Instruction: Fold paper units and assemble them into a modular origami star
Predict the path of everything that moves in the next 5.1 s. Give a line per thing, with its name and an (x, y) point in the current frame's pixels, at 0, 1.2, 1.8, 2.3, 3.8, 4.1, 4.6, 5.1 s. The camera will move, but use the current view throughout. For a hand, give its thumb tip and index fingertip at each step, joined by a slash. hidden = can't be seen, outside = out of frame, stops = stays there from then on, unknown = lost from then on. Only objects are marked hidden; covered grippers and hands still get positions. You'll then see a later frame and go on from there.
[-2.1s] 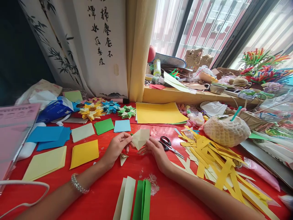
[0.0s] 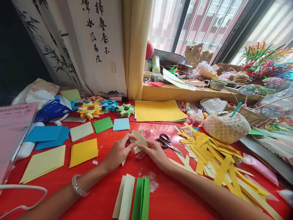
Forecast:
pale yellow origami unit: (138, 141) (142, 138) (138, 144) (140, 147) (138, 150) stops
right hand: (140, 144)/(138, 148) (142, 141)/(140, 147) (143, 140)/(140, 145) (146, 140)/(140, 137) (141, 143)/(135, 144) (141, 143)/(137, 148) (142, 141)/(137, 142) (141, 143)/(137, 145)

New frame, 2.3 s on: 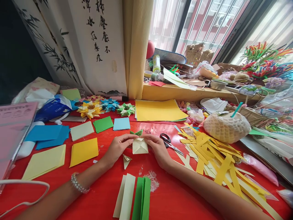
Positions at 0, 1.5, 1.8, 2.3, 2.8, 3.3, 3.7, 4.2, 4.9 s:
pale yellow origami unit: (140, 146) (138, 150) (136, 151) (137, 149) (138, 149) (137, 153) (137, 148) (140, 143) (139, 141)
left hand: (134, 139)/(139, 137) (136, 140)/(137, 140) (135, 139)/(136, 137) (136, 139)/(136, 143) (137, 141)/(136, 145) (138, 141)/(137, 145) (135, 138)/(134, 139) (138, 143)/(138, 143) (138, 141)/(139, 140)
right hand: (146, 139)/(141, 137) (142, 143)/(135, 143) (141, 142)/(137, 147) (143, 141)/(137, 141) (142, 142)/(138, 145) (139, 145)/(138, 150) (143, 140)/(139, 145) (147, 137)/(146, 137) (145, 139)/(143, 137)

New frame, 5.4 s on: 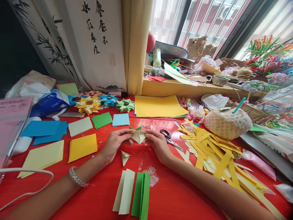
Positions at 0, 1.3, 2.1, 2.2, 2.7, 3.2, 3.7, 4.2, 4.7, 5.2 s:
left hand: (133, 134)/(136, 131) (138, 139)/(137, 136) (139, 140)/(135, 140) (138, 140)/(135, 140) (137, 137)/(135, 139) (137, 137)/(135, 139) (137, 135)/(136, 138) (136, 135)/(137, 132) (136, 135)/(137, 132) (137, 137)/(136, 135)
right hand: (146, 134)/(143, 133) (145, 137)/(143, 137) (142, 136)/(140, 136) (141, 137)/(139, 139) (140, 138)/(139, 143) (143, 136)/(140, 141) (144, 134)/(143, 140) (145, 134)/(146, 133) (144, 134)/(145, 133) (144, 135)/(145, 135)

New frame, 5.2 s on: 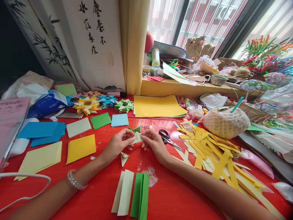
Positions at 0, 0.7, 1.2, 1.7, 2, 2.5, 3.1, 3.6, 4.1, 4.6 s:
left hand: (136, 138)/(135, 136) (135, 138)/(137, 135) (134, 137)/(137, 136) (136, 138)/(137, 140) (136, 138)/(137, 142) (136, 139)/(137, 143) (137, 141)/(138, 136) (137, 138)/(136, 140) (135, 136)/(131, 145) (136, 139)/(140, 129)
right hand: (143, 135)/(143, 136) (141, 137)/(140, 136) (143, 137)/(139, 136) (142, 137)/(140, 137) (143, 136)/(140, 137) (141, 137)/(139, 139) (141, 137)/(141, 139) (139, 140)/(140, 145) (135, 146)/(138, 152) (138, 141)/(135, 148)

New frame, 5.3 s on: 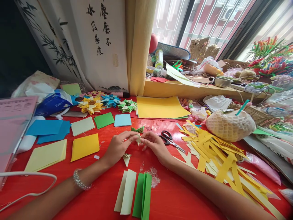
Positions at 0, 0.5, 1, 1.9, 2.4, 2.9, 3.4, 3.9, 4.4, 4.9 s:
pale yellow origami unit: (138, 140) (138, 140) (139, 140) (139, 139) (135, 137) (123, 131) (126, 134) stops
creased pale yellow paper sheet: (125, 192) (125, 192) (125, 192) (125, 192) (125, 192) (125, 192) (125, 192) (127, 199) (133, 182) (135, 164)
creased green paper sheet: (143, 196) (143, 196) (143, 196) (143, 196) (143, 196) (143, 196) (143, 196) (148, 193) (166, 154) (172, 161)
left hand: (137, 137)/(140, 136) (138, 135)/(141, 137) (138, 136)/(139, 141) (139, 140)/(137, 145) (133, 135)/(129, 142) (121, 128)/(124, 133) (120, 129)/(120, 140) (141, 184)/(124, 185) (137, 164)/(137, 171) (145, 182)/(156, 174)
right hand: (143, 139)/(141, 139) (141, 141)/(138, 146) (141, 141)/(142, 148) (139, 144)/(143, 153) (142, 140)/(143, 149) (147, 135)/(149, 144) (147, 135)/(147, 142) outside (151, 162)/(149, 160) (147, 172)/(140, 165)

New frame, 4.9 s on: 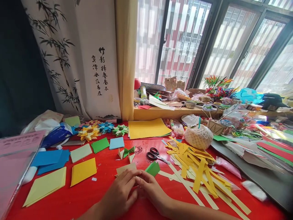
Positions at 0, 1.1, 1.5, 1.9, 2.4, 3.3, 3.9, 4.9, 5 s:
creased pale yellow paper sheet: (128, 174) (134, 183) (137, 183) (139, 184) (138, 183) (138, 184) (137, 183) (137, 189) (137, 189)
left hand: (136, 188)/(144, 179) (132, 168)/(130, 171) (131, 179)/(134, 178) (131, 185)/(136, 181) (131, 185)/(135, 181) (135, 174)/(136, 178) (134, 174)/(139, 173) (134, 171)/(132, 169) (133, 172)/(132, 172)
right hand: (136, 178)/(132, 175) (139, 173)/(135, 178) (142, 169)/(139, 175) (142, 169)/(138, 175) (141, 168)/(138, 175) (138, 176)/(136, 167) (137, 178)/(136, 166) (136, 184)/(134, 163) (135, 184)/(134, 163)

